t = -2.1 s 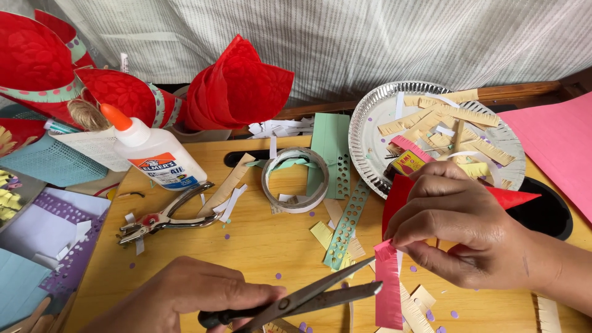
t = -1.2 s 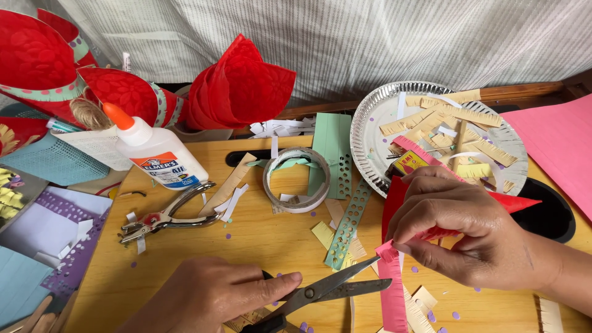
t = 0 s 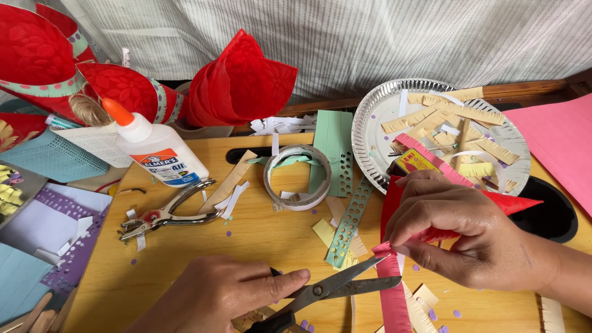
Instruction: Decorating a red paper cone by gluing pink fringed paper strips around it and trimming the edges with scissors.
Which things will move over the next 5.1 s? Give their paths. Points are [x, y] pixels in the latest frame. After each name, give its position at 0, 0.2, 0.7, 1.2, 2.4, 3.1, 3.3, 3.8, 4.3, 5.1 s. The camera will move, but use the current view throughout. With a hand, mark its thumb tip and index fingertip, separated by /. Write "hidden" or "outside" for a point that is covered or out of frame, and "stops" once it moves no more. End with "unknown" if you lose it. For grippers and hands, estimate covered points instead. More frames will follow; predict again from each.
black-handled scissors: [317, 290] [317, 290] [316, 293] [321, 296] [322, 296] [318, 297] [318, 296] [322, 295] [323, 296] [323, 302]
left hand: [288, 328]/[308, 274] [287, 329]/[307, 275] outside/[306, 277] [291, 332]/[310, 279] [290, 332]/[310, 279] [284, 326]/[306, 280] [286, 329]/[306, 280] [289, 324]/[309, 281] [290, 329]/[310, 281] [275, 317]/[311, 285]
right hand: [399, 245]/[393, 248] [401, 251]/[392, 249] [401, 246]/[390, 249] [399, 251]/[389, 255] [395, 255]/[386, 257] [396, 256]/[386, 251] [396, 249]/[387, 245] [392, 247]/[380, 238] [397, 259]/[380, 239] [389, 291]/[369, 242]

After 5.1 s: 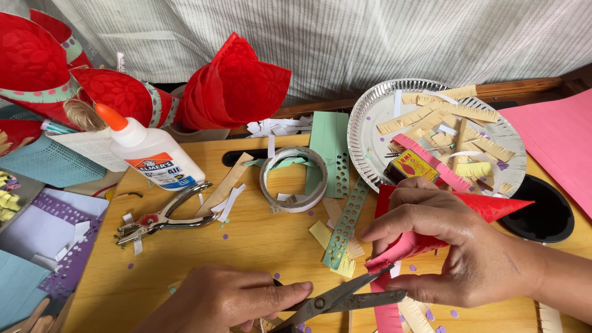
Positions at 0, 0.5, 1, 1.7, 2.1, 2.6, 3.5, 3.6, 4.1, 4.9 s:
black-handled scissors: [319, 303] [319, 308] [304, 297] [313, 277] [319, 275] [318, 271] [319, 274] [318, 273] [316, 264] [318, 266]
red paper cone: [444, 216] [444, 216] [448, 216] [454, 212] [454, 212] [453, 213] [449, 214] [448, 215] [456, 224] [455, 224]
long pink fringed paper strip: [388, 257] [390, 259] [398, 250] [400, 247] [399, 248] [399, 248] [396, 248] [395, 248] [390, 241] [389, 241]
left hand: [271, 318]/[307, 287] [258, 318]/[306, 292] [261, 324]/[294, 281] [286, 275]/[294, 253] [291, 276]/[299, 252] [289, 274]/[298, 250] [297, 289]/[298, 253] [292, 292]/[298, 254] [269, 277]/[299, 252] [260, 290]/[299, 256]
right hand: [383, 291]/[363, 242] [373, 292]/[352, 240] [382, 258]/[359, 226] [389, 240]/[373, 214] [389, 241]/[374, 212] [392, 240]/[376, 213] [397, 240]/[380, 218] [398, 238]/[380, 216] [385, 221]/[365, 198] [382, 221]/[364, 197]

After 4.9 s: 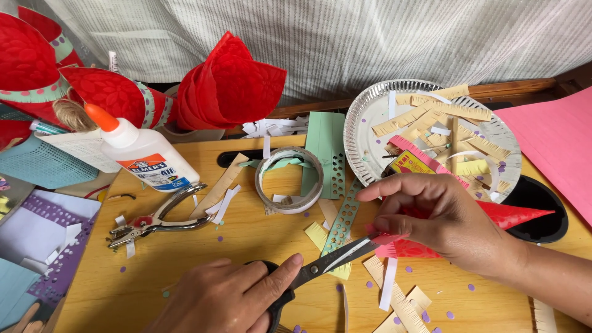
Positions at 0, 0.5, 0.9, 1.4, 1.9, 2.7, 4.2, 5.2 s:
black-handled scissors: [314, 270] [313, 269] [313, 269] [298, 289] [270, 289] [278, 294] stops
red paper cone: [451, 227] [451, 227] [453, 226] [452, 227] [453, 228] [485, 135] [449, 225] [457, 241]
long pink fringed paper strip: [385, 244] [384, 244] [384, 240] [383, 232] [389, 239] [444, 85] [404, 169] [425, 178]
short pink fringed paper piece: hidden hidden hidden [391, 265] [358, 290] stops
left hand: [256, 294]/[295, 259] [259, 292]/[296, 260] [260, 290]/[296, 260] [265, 306]/[285, 257] [206, 330]/[216, 295] [446, 92]/[444, 100] [403, 148]/[413, 159] [411, 169]/[408, 181]
right hand: [379, 223]/[360, 200] [381, 223]/[360, 199] [378, 224]/[359, 200] [381, 218]/[363, 198] [384, 213]/[365, 194] [466, 56]/[466, 10] [440, 144]/[427, 148] [425, 149]/[419, 170]

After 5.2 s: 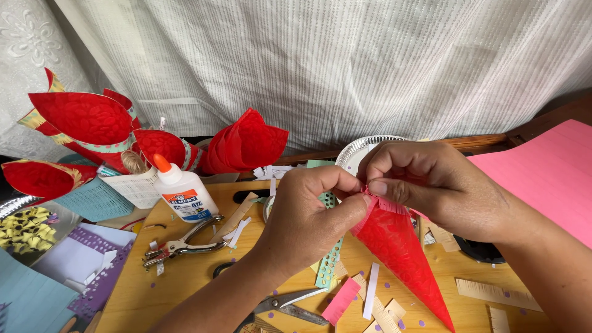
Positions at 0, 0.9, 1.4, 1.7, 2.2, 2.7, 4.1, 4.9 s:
red paper cone: [399, 247] [392, 245] [412, 242] [404, 240] [400, 232] [394, 243] [401, 247] [392, 249]
long pink fringed paper strip: [375, 203] [370, 190] [375, 190] [374, 191] [364, 192] [373, 197] stops
left hand: [365, 197]/[365, 206] [353, 188]/[362, 192] [361, 186]/[365, 194] [365, 190]/[360, 200] [364, 188]/[360, 195] [360, 194]/[356, 203] [360, 194]/[360, 204] [368, 202]/[349, 219]
right hand: [372, 183]/[370, 198] [379, 174]/[363, 173] [376, 175]/[369, 161] [375, 178]/[366, 162] [371, 183]/[371, 186] [370, 185]/[372, 192] [374, 181]/[365, 173] [373, 186]/[364, 168]

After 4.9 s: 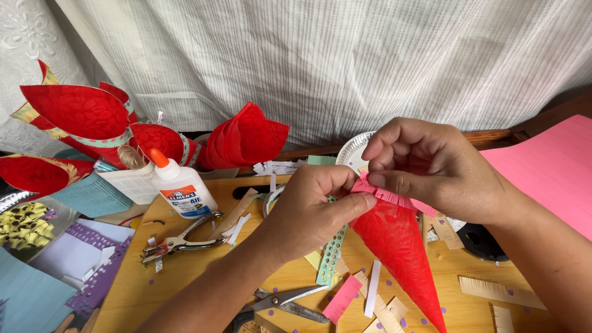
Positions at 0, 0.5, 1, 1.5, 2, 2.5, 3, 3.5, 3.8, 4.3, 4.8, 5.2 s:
red paper cone: [398, 245] [398, 245] [404, 244] [399, 250] [403, 249] [396, 249] [399, 249] [390, 241] [393, 243] [395, 235] [387, 231] [386, 234]
long pink fringed paper strip: [376, 191] [375, 190] [372, 194] [373, 196] [367, 205] [363, 196] [360, 201] [362, 185] [360, 190] [358, 188] [361, 174] [363, 172]
left hand: [374, 196]/[354, 214] [366, 190]/[351, 212] [365, 197]/[359, 212] [363, 199]/[358, 212] [364, 194]/[343, 214] [359, 182]/[351, 202] [359, 183]/[352, 203] [358, 175]/[356, 184] [359, 174]/[349, 194] [359, 172]/[339, 198] [352, 168]/[345, 192] [349, 161]/[324, 192]
right hand: [378, 181]/[369, 161] [377, 182]/[369, 156] [375, 188]/[367, 152] [375, 180]/[356, 144] [369, 186]/[359, 143] [380, 204]/[348, 136] [370, 197]/[344, 138] [375, 178]/[354, 171] [367, 192]/[382, 205] [371, 188]/[373, 200] [375, 176]/[369, 187] [374, 169]/[368, 176]

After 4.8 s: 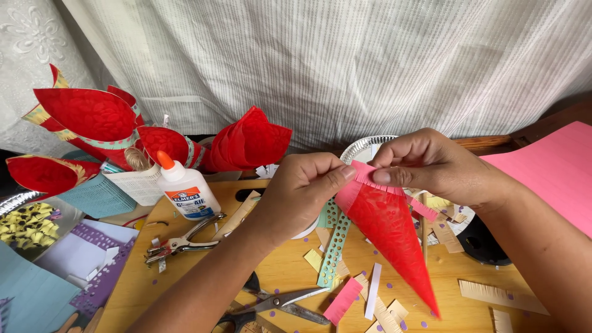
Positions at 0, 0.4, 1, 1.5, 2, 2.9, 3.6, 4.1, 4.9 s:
red paper cone: [389, 232] [388, 235] [374, 238] [360, 249] [359, 249] [349, 245] [348, 241] [352, 243] [361, 239]
long pink fringed paper strip: [364, 176] [366, 174] [360, 183] [364, 201] [362, 198] [353, 202] [354, 199] [357, 204] [363, 205]
left hand: [355, 170]/[347, 194] [352, 162]/[327, 193] [356, 175]/[344, 199] [366, 194]/[355, 207] [350, 195]/[341, 208] [341, 217]/[345, 216] [344, 210]/[341, 208] [347, 211]/[348, 213] [355, 184]/[353, 203]
right hand: [377, 178]/[371, 189] [377, 171]/[370, 178] [376, 156]/[375, 167] [372, 184]/[372, 190] [383, 179]/[380, 187] [391, 192]/[379, 194] [377, 198]/[372, 198] [368, 204]/[363, 202] [370, 198]/[368, 201]

